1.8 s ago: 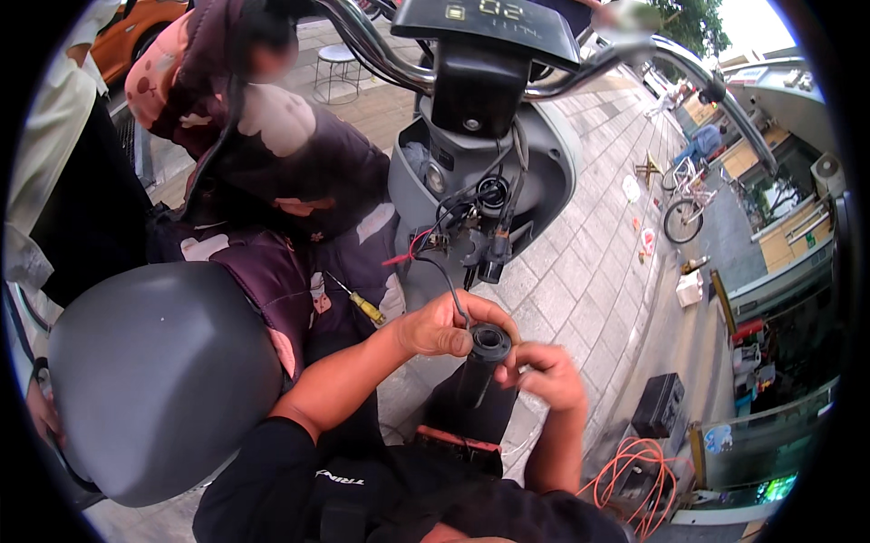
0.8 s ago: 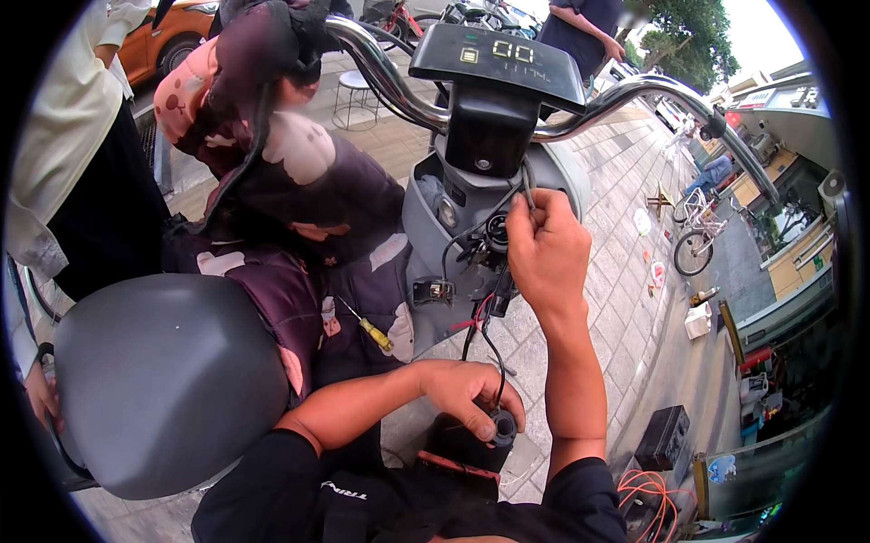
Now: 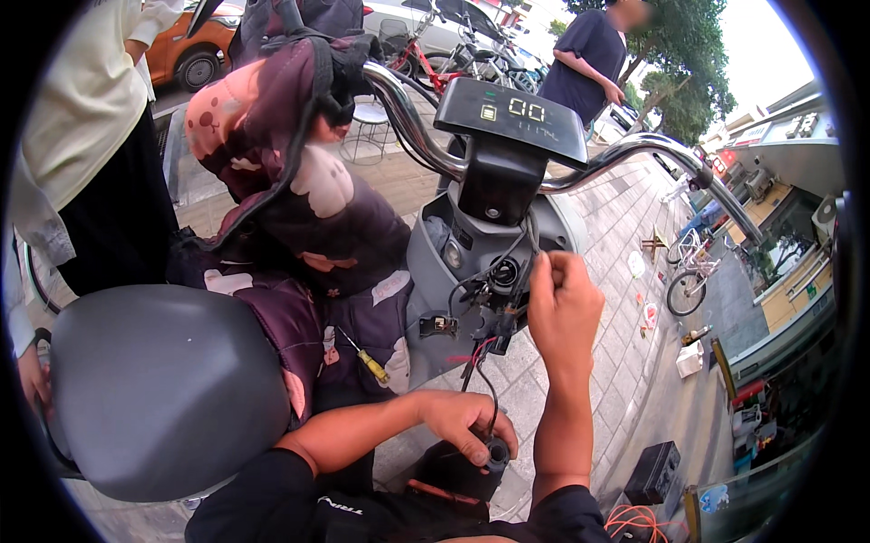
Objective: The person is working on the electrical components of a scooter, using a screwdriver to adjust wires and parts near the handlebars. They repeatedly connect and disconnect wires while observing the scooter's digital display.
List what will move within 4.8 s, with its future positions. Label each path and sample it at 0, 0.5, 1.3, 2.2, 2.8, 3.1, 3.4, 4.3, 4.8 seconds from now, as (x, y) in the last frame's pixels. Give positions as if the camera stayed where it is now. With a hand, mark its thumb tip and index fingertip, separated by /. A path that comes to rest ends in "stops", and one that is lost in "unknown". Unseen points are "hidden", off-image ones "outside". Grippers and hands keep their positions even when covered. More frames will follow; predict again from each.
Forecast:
black throttle grip: (493, 452) (490, 456) (492, 453) (506, 414) (510, 401) (510, 402) (510, 402) (456, 391) (465, 395)
left hand: (479, 468)/(509, 456) (477, 470)/(507, 457) (481, 467)/(512, 451) (494, 399)/(533, 392) (514, 386)/(533, 377) (514, 387)/(534, 379) (513, 387)/(533, 378) (431, 364)/(494, 374) (449, 371)/(500, 385)
right hand: (543, 262)/(548, 269) (538, 275)/(544, 283) (547, 281)/(550, 285) (513, 448)/(478, 438) (483, 420)/(489, 413) (484, 420)/(491, 413) unknown

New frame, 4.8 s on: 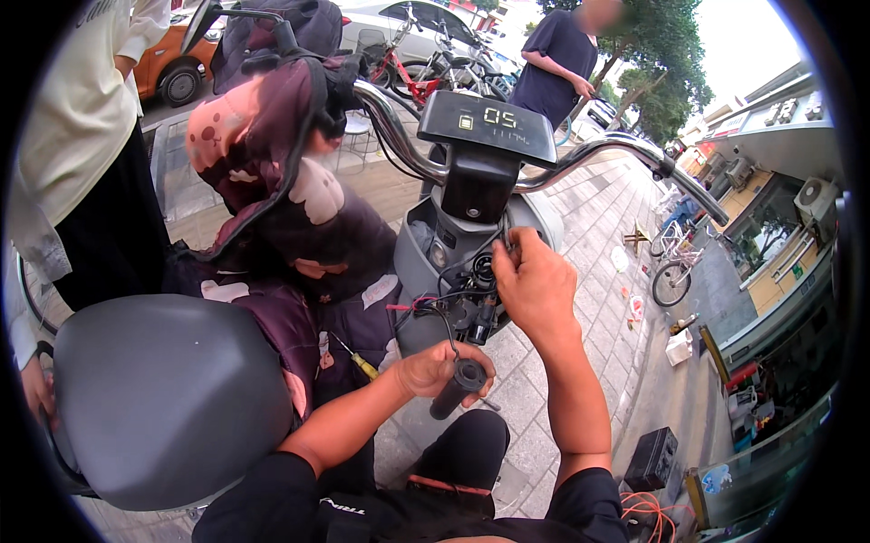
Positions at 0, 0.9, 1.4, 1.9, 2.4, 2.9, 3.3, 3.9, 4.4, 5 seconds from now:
black throttle grip: (459, 386) (465, 393) (469, 404) (467, 412) (465, 414) (455, 419) stops
left hand: (443, 362)/(492, 375) (448, 389)/(494, 395) (449, 403)/(490, 411) (451, 419)/(491, 418) (445, 422)/(487, 417) (429, 419)/(479, 429) stops
right hand: (501, 249)/(514, 248) (520, 256)/(528, 255) (511, 250)/(519, 250) (512, 251)/(520, 252) (506, 245)/(516, 245) (503, 289)/(510, 283) (474, 268)/(507, 279) (482, 280)/(498, 266) (483, 281)/(495, 263) (480, 278)/(499, 269)

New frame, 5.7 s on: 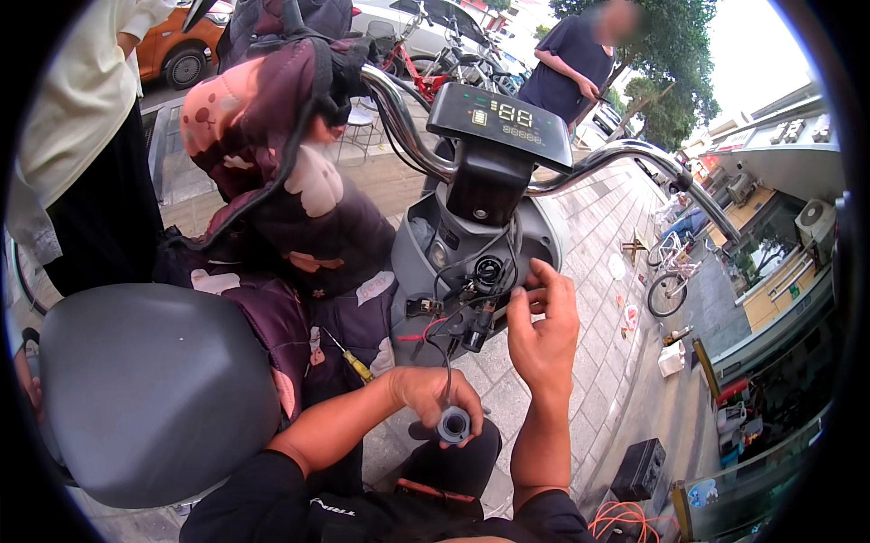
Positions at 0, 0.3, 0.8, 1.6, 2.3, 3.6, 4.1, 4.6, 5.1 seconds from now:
black throttle grip: (451, 425) (451, 424) (452, 426) (460, 409) (474, 399) (533, 397) (534, 392) (517, 382) (508, 381)
left hand: (427, 425)/(474, 434) (428, 427)/(471, 436) (428, 428)/(476, 433) (433, 412)/(484, 414) (452, 395)/(503, 377) outside (245, 149)/(278, 69) (239, 139)/(266, 97) (248, 123)/(262, 61)
right hand: (521, 294)/(536, 263) (523, 295)/(551, 249) (503, 302)/(518, 263) (532, 350)/(540, 327) (451, 431)/(460, 407) (507, 418)/(507, 405) (507, 413)/(508, 401) (488, 403)/(495, 388) (476, 404)/(486, 387)

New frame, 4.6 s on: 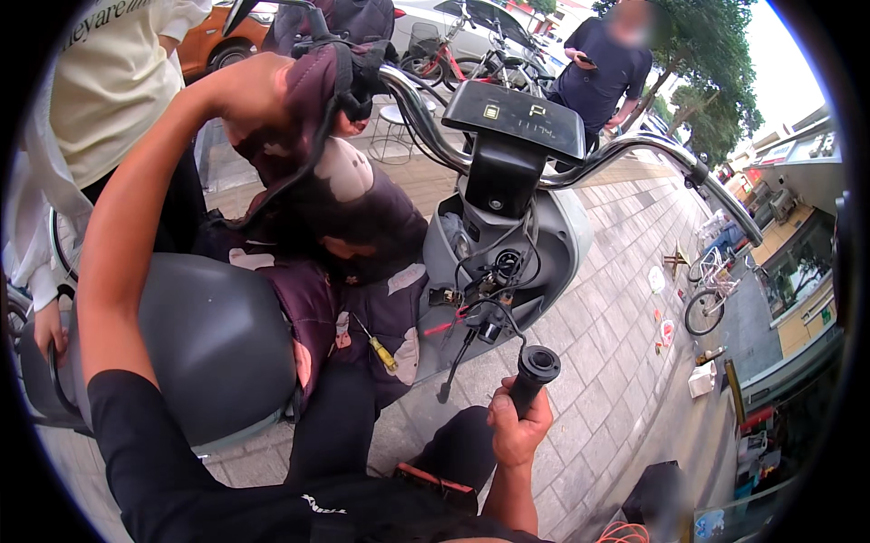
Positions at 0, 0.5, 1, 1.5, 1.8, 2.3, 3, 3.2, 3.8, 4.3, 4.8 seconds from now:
black throttle grip: (531, 379) (522, 376) (524, 371) (446, 341) (436, 330) (411, 437) (389, 442) (392, 435) (392, 424) (389, 409) (388, 384)
red and black multimeter: (435, 485) (435, 485) (435, 485) (435, 485) (435, 485) (435, 485) (435, 485) (435, 485) (435, 485) (435, 485) (404, 462)
left hand: (286, 130)/(311, 95) (294, 117)/(306, 63) (301, 128)/(302, 90) (462, 380)/(449, 357) (451, 373)/(458, 350) (381, 436)/(413, 415) (355, 421)/(415, 411) (359, 417)/(416, 405) (369, 417)/(415, 400) (375, 397)/(404, 380) (370, 381)/(403, 365)
right hand: (500, 397)/(510, 383) (488, 395)/(500, 380) (486, 391)/(499, 375) (420, 383)/(463, 329) (547, 316)/(569, 279) (565, 292)/(563, 265) (515, 360)/(521, 347) (516, 367)/(522, 352) (569, 323)/(591, 296) (458, 398)/(466, 380) (402, 473)/(420, 455)

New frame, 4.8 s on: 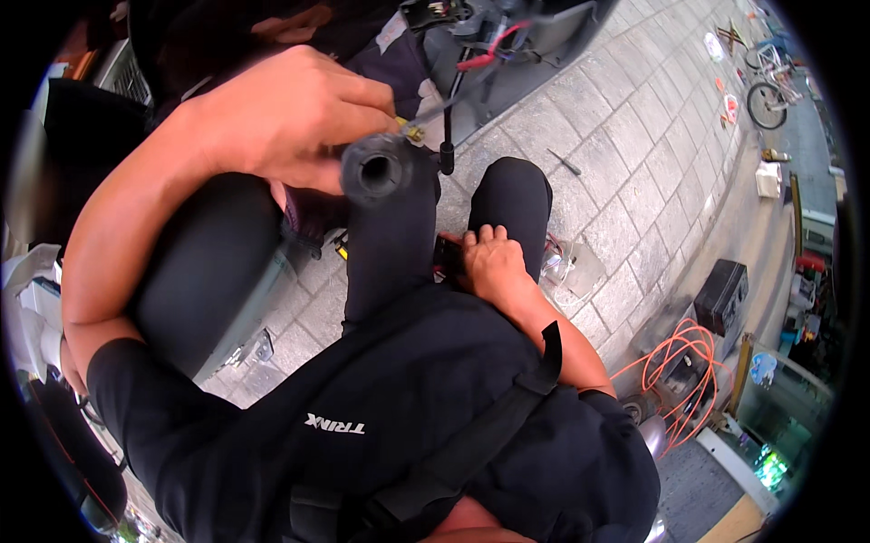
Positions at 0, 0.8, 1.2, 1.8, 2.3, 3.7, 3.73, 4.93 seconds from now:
black throttle grip: (377, 170) (301, 108) (361, 134) (446, 79) (405, 104) (385, 152) (383, 148) (374, 142)
red and black multimeter: (455, 261) (598, 290) (585, 271) hidden hidden hidden hidden hidden
left hand: (348, 176)/(389, 132) (334, 150)/(352, 100) (357, 160)/(382, 120) (416, 121)/(415, 72) (374, 130)/(384, 89) (352, 167)/(374, 134) (349, 168)/(370, 136) (334, 151)/(369, 122)
right hand: (462, 270)/(477, 242) (600, 286)/(599, 300) (597, 213)/(607, 199) (304, 331)/(251, 327) (304, 367)/(273, 356) (353, 312)/(319, 291) (358, 312)/(321, 289) (400, 237)/(429, 250)

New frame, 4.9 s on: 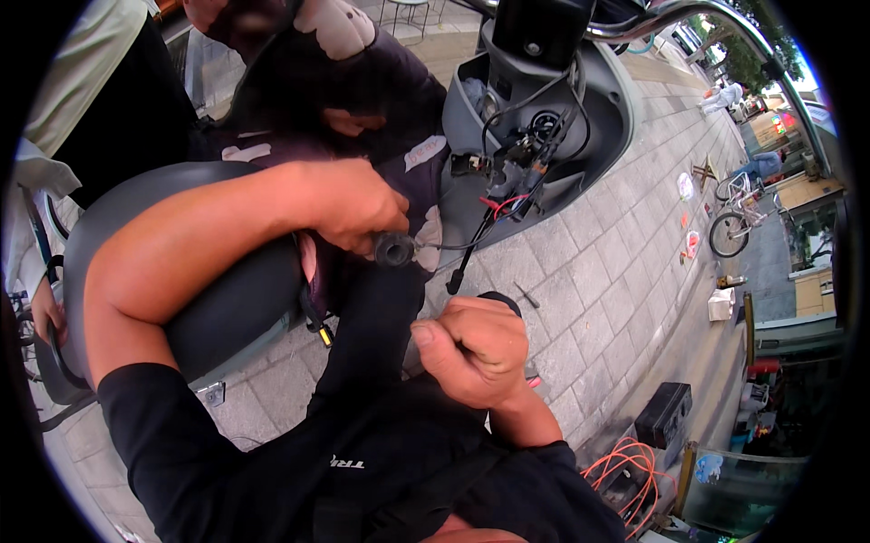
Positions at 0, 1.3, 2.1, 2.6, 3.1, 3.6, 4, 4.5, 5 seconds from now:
black throttle grip: (393, 250) (395, 249) (403, 242) (399, 252) (398, 249) (399, 248) (413, 246) (420, 241) (412, 245)
left hand: (360, 247)/(392, 232) (369, 251)/(401, 236) (374, 259)/(393, 239) (373, 263)/(392, 238) (373, 258)/(390, 235) (372, 254)/(391, 235) (381, 260)/(401, 238) (386, 252)/(406, 231) (379, 253)/(398, 235)
right hand: (421, 329)/(438, 343) (481, 319)/(541, 228) (342, 398)/(321, 367) (376, 374)/(364, 346) (564, 246)/(609, 160) (529, 283)/(539, 248) (559, 284)/(559, 242) (559, 277)/(556, 238) (529, 295)/(531, 252)

